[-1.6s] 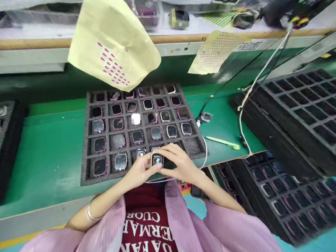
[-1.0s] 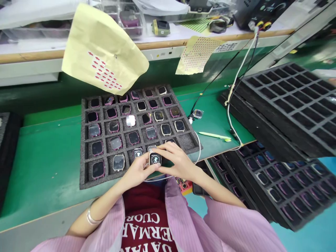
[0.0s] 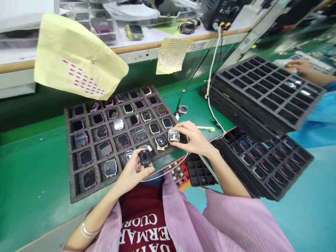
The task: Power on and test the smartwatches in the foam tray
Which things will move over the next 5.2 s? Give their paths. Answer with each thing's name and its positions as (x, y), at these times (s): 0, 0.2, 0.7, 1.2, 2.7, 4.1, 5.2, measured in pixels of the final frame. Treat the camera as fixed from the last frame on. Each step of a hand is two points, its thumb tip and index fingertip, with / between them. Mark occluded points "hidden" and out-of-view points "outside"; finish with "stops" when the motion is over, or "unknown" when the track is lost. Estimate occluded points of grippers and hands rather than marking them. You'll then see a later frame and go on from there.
white smartwatch: (174, 136) (174, 139) (156, 127) stops
black charging dock with white cable: (145, 157) (133, 152) (187, 106) (176, 106) stops
purple smartwatch: (90, 179) (90, 179) hidden hidden (89, 160) (98, 162) (94, 164)
white smartwatch: (110, 168) (110, 168) (110, 168) (110, 168) (103, 153) (108, 153) (110, 153)
left hand: (154, 167)/(148, 153) (146, 161)/(137, 143) (119, 186)/(115, 168) (115, 169)/(111, 158) (83, 155)/(93, 146) (106, 160)/(103, 149) (103, 162)/(100, 151)
right hand: (172, 143)/(169, 130) (169, 150)/(167, 136) (193, 112)/(183, 119) (143, 116)/(143, 120) (107, 154)/(101, 142) (112, 155)/(106, 144) (112, 156)/(108, 144)

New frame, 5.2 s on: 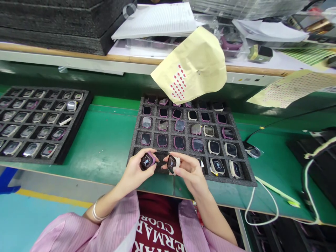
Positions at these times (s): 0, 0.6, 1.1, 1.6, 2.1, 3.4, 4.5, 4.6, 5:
white smartwatch: (173, 164) (173, 166) (171, 159) (172, 158) (172, 160) (160, 158) stops
left hand: (155, 164)/(156, 152) (158, 166)/(158, 154) (158, 162)/(154, 151) (150, 155)/(155, 147) (150, 164)/(154, 147) (154, 159)/(151, 151) (154, 163)/(155, 153) stops
right hand: (172, 168)/(170, 153) (173, 174)/(170, 156) (174, 161)/(168, 147) (175, 158)/(170, 144) (172, 159)/(170, 145) (174, 162)/(173, 159) (178, 165)/(171, 153) (179, 164)/(172, 153) (173, 166)/(169, 154)

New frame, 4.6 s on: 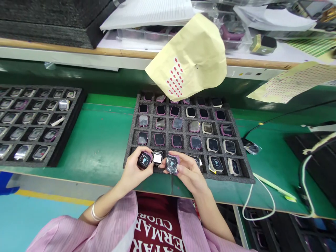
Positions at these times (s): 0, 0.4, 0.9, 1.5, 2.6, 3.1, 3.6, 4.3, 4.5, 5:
purple smartwatch: (144, 160) (145, 161) (143, 163) (143, 160) (147, 159) (149, 159) (146, 158) (139, 150) (140, 154) (141, 158)
left hand: (151, 162)/(151, 153) (150, 162)/(151, 157) (149, 166)/(151, 160) (149, 164)/(150, 157) (147, 161)/(153, 147) (149, 161)/(154, 147) (150, 157)/(152, 147) (145, 157)/(140, 137) (145, 160)/(143, 145) (143, 139)/(139, 136)
right hand: (176, 164)/(169, 152) (170, 167)/(166, 153) (170, 169)/(167, 154) (170, 167)/(167, 153) (176, 159)/(171, 146) (174, 158)/(170, 148) (168, 165)/(170, 145) (190, 159)/(194, 153) (191, 159)/(191, 154) (193, 163)/(198, 156)

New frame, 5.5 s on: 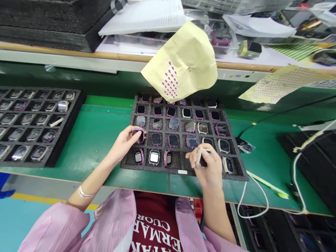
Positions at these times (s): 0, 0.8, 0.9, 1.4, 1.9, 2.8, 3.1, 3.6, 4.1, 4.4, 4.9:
white smartwatch: (203, 157) (186, 168) (186, 167) (181, 164) (182, 163) (186, 162) (184, 159) (184, 163) stops
purple smartwatch: (139, 135) (141, 153) (143, 153) (143, 157) (143, 156) (142, 154) (147, 152) (149, 154) (151, 157) stops
left hand: (143, 131)/(143, 132) (152, 156)/(151, 143) (152, 156)/(150, 140) (150, 159)/(153, 145) (153, 158)/(152, 141) (151, 157)/(150, 145) (154, 157)/(153, 141) (151, 162)/(154, 141) (153, 165)/(157, 145) (154, 168)/(160, 147) (158, 158)/(160, 146)
right hand: (203, 149)/(201, 148) (192, 169)/(183, 150) (192, 169)/(183, 150) (185, 165)/(178, 151) (183, 168)/(178, 152) (185, 168)/(181, 153) (188, 157)/(179, 145) (175, 172)/(179, 150) (179, 174)/(178, 149) (184, 160)/(179, 149) (188, 169)/(185, 146)

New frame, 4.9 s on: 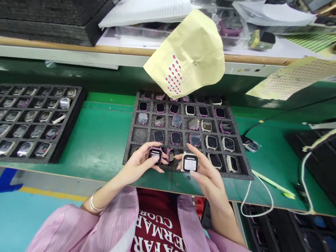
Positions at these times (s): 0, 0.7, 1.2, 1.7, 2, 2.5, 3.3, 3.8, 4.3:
white smartwatch: (190, 163) (190, 155) (198, 163) (198, 163) (198, 163) (198, 163) hidden hidden hidden
purple smartwatch: (155, 155) (146, 145) hidden hidden hidden (141, 136) stops
purple smartwatch: (159, 137) (159, 137) (159, 137) (164, 137) (163, 133) (163, 141) (167, 152) (163, 144) (162, 146)
white smartwatch: (215, 160) (215, 160) (216, 162) (221, 164) (225, 158) (204, 155) (207, 164) (212, 164) (207, 166)
left hand: (160, 156)/(163, 144) (153, 153)/(150, 130) (155, 136)/(153, 132) (171, 137)/(167, 137) (168, 125)/(172, 130) (167, 148)/(167, 142) (170, 159)/(175, 148) (166, 150)/(173, 140) (165, 151)/(170, 142)
right hand: (192, 168)/(188, 144) (186, 158)/(187, 145) (215, 161)/(212, 156) (216, 161)/(212, 160) (223, 149)/(215, 144) (210, 156)/(203, 140) (208, 167)/(201, 150) (211, 167)/(205, 149) (208, 166)/(201, 149)

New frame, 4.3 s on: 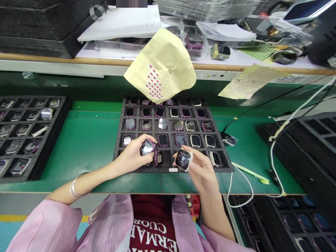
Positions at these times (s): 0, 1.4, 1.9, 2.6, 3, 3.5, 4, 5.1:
purple smartwatch: (147, 148) (153, 153) (153, 157) (149, 159) (149, 161) (149, 161) (149, 159) (147, 154)
white smartwatch: (183, 160) (175, 157) (177, 160) (176, 165) (177, 165) (176, 163) (177, 165) (174, 163)
left hand: (151, 152)/(156, 143) (151, 161)/(159, 142) (155, 164)/(160, 147) (154, 163)/(154, 149) (154, 165)/(158, 146) (154, 166)/(159, 148) (155, 163)/(158, 146) (154, 159)/(152, 145)
right hand: (188, 161)/(182, 146) (170, 166)/(173, 142) (178, 163)/(174, 146) (180, 171)/(176, 153) (182, 171)/(176, 152) (179, 169)/(174, 152) (179, 170)/(176, 153) (180, 161)/(171, 144)

